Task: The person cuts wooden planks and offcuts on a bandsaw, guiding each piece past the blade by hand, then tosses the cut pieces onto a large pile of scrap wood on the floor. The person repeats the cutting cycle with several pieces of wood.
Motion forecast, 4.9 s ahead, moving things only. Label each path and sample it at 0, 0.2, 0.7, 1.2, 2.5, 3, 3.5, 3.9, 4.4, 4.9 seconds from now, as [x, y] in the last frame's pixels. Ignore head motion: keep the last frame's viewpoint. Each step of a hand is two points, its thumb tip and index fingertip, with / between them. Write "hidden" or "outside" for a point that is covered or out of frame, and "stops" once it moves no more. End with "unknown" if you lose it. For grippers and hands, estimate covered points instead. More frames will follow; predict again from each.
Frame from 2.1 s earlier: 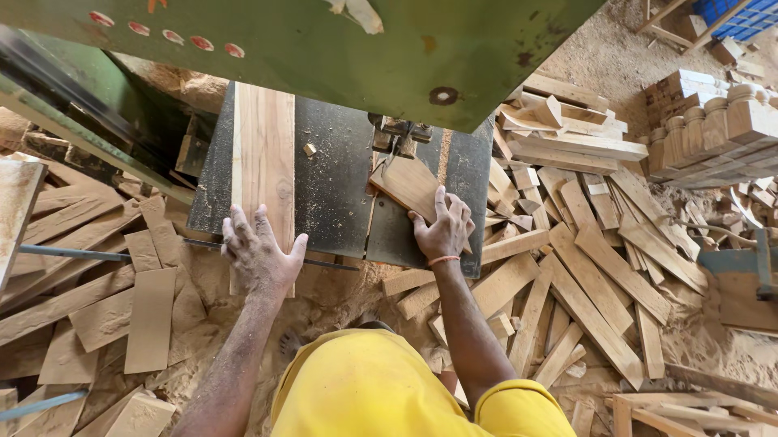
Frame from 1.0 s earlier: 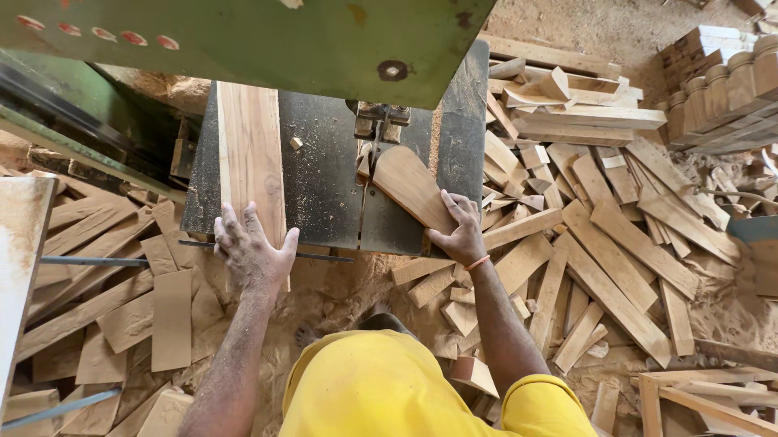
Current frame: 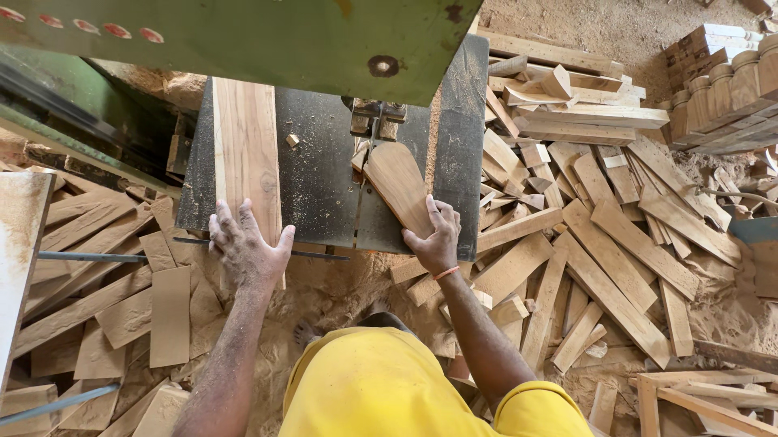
short rounded wooden piece: [401, 189] [399, 185] [400, 172] [397, 170] [400, 175] [400, 171] [397, 167] [394, 164] [391, 163] [389, 159]
left hand: [290, 230]/[242, 203] [292, 226]/[245, 198] [293, 214]/[248, 186] [291, 206]/[245, 176] [303, 215]/[258, 186] [305, 213]/[260, 183] [302, 210]/[257, 180] [302, 219]/[260, 184] [294, 226]/[257, 188] [291, 227]/[259, 190]
right hand: [406, 233]/[430, 196] [401, 229]/[428, 195] [400, 213]/[430, 182] [396, 215]/[426, 183] [384, 215]/[421, 188] [381, 209]/[420, 184] [372, 209]/[414, 182] [370, 206]/[412, 181] [363, 209]/[415, 186] [362, 209]/[404, 183]

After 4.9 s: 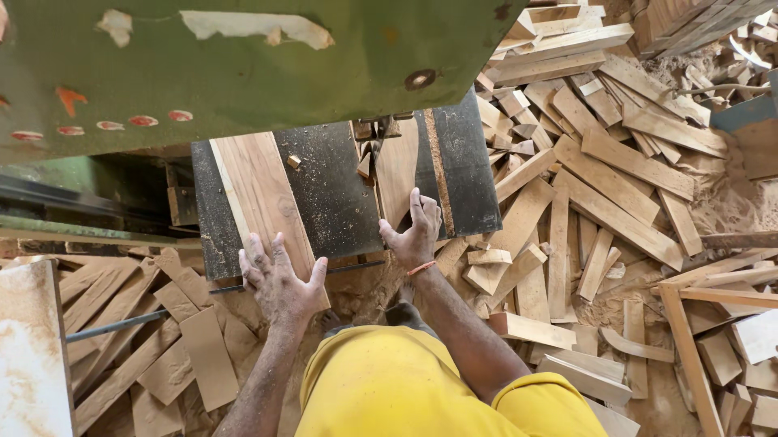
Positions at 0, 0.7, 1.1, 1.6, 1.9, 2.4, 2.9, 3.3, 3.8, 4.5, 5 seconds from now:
short rounded wooden piece: [396, 168] [398, 163] [405, 165] [406, 165] [406, 164] [406, 161] [407, 158] [414, 168] [414, 170] [419, 180] [419, 176]
left hand: [322, 263]/[279, 236] [326, 261]/[282, 235] [332, 271]/[287, 244] [334, 276]/[288, 248] [333, 277]/[289, 249] [335, 277]/[290, 249] [334, 278]/[290, 249] [340, 284]/[293, 257] [340, 288]/[293, 263] [345, 284]/[297, 265] [346, 283]/[298, 263]
right hand: [384, 223]/[418, 187] [383, 215]/[419, 179] [389, 218]/[426, 182] [389, 216]/[426, 180] [389, 214]/[426, 178] [390, 207]/[426, 171] [390, 205]/[426, 169] [391, 228]/[432, 180] [392, 232]/[428, 183] [397, 108]/[407, 100] [396, 114]/[417, 89]

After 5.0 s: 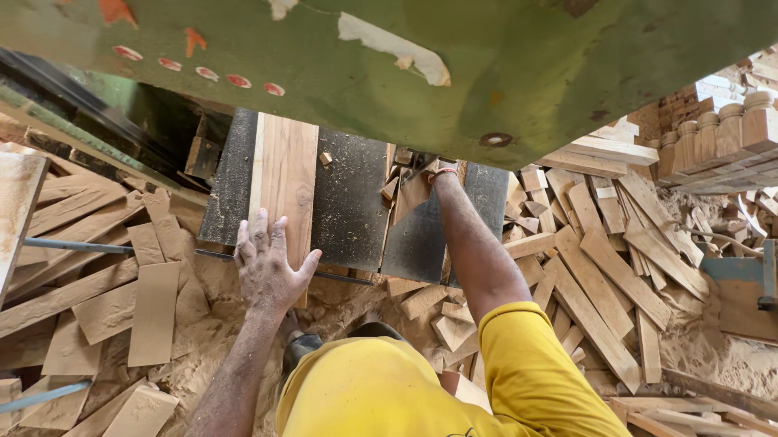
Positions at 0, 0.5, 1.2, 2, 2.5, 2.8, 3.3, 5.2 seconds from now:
short rounded wooden piece: [413, 192] [417, 185] [419, 181] hidden hidden hidden hidden outside
left hand: [315, 252]/[281, 219] [317, 250]/[280, 218] [317, 250]/[278, 217] [316, 248]/[277, 212] [314, 244]/[274, 210] stops
right hand: [414, 131]/[439, 119] [412, 121]/[437, 104] [414, 111]/[439, 96] [411, 91]/[436, 80] [408, 86]/[432, 77] [406, 86]/[430, 79] [405, 81]/[430, 76] outside

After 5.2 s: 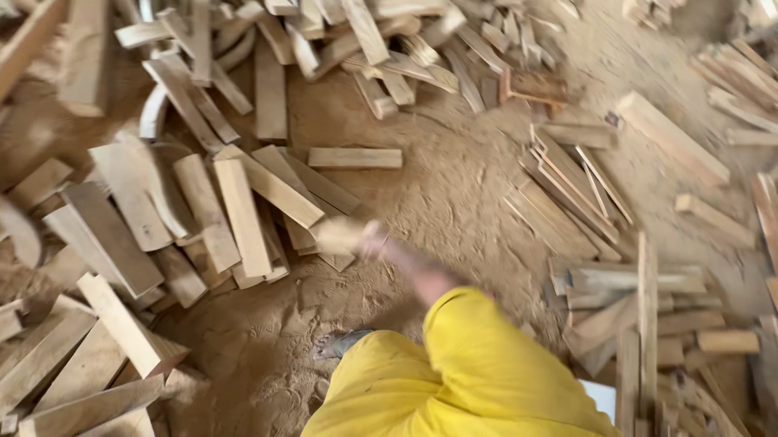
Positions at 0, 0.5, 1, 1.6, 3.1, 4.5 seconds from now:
right hand: [350, 230]/[361, 219] [319, 189]/[320, 196] outside outside outside outside

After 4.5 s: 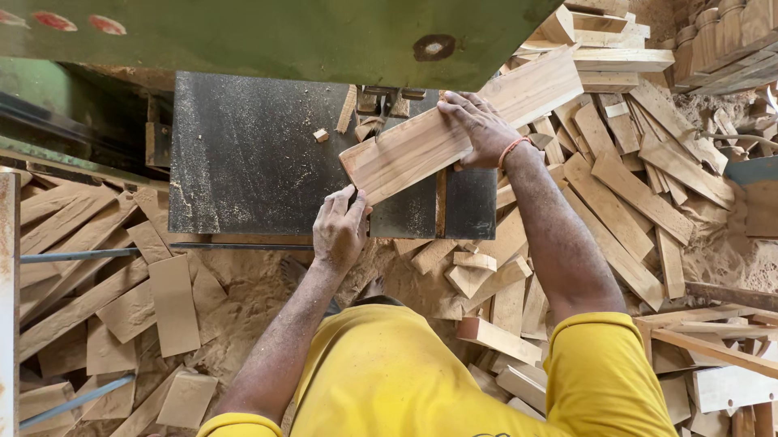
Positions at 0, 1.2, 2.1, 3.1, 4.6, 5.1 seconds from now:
long wooden plank: [459, 125] [461, 104] [460, 93] [463, 75] [479, 214] [478, 201]
left hand: [368, 207]/[361, 192] [367, 185]/[358, 171] [362, 170]/[355, 155] [359, 140]/[356, 126] [475, 184]/[472, 159] [472, 168]/[470, 143]
right hand: [463, 166]/[440, 104] [453, 154]/[438, 83] [449, 142]/[435, 68] [447, 123]/[436, 43] [559, 261]/[570, 257] [559, 246]/[570, 243]

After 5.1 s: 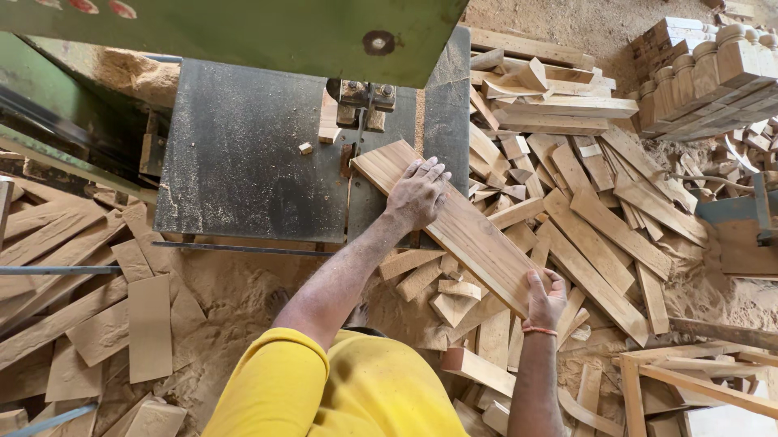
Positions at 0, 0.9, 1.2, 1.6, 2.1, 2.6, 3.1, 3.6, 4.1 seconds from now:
long wooden plank: [455, 226] [441, 247] [437, 250] [418, 266] [404, 278] [385, 291] [369, 285] stops
left hand: [447, 193]/[446, 171] [438, 211]/[442, 192] [435, 216]/[438, 197] [425, 227]/[431, 210] [415, 236]/[423, 223] [409, 253]/[417, 235] [398, 265]/[405, 247] [390, 262]/[398, 251] [342, 265]/[325, 217]
right hand: [533, 271]/[544, 269] [508, 312]/[520, 312] [502, 320]/[513, 322] [475, 347]/[487, 352] [453, 366]/[463, 372] [415, 368]/[426, 351] [385, 374]/[403, 348] [369, 374]/[390, 347] [362, 371]/[386, 342]

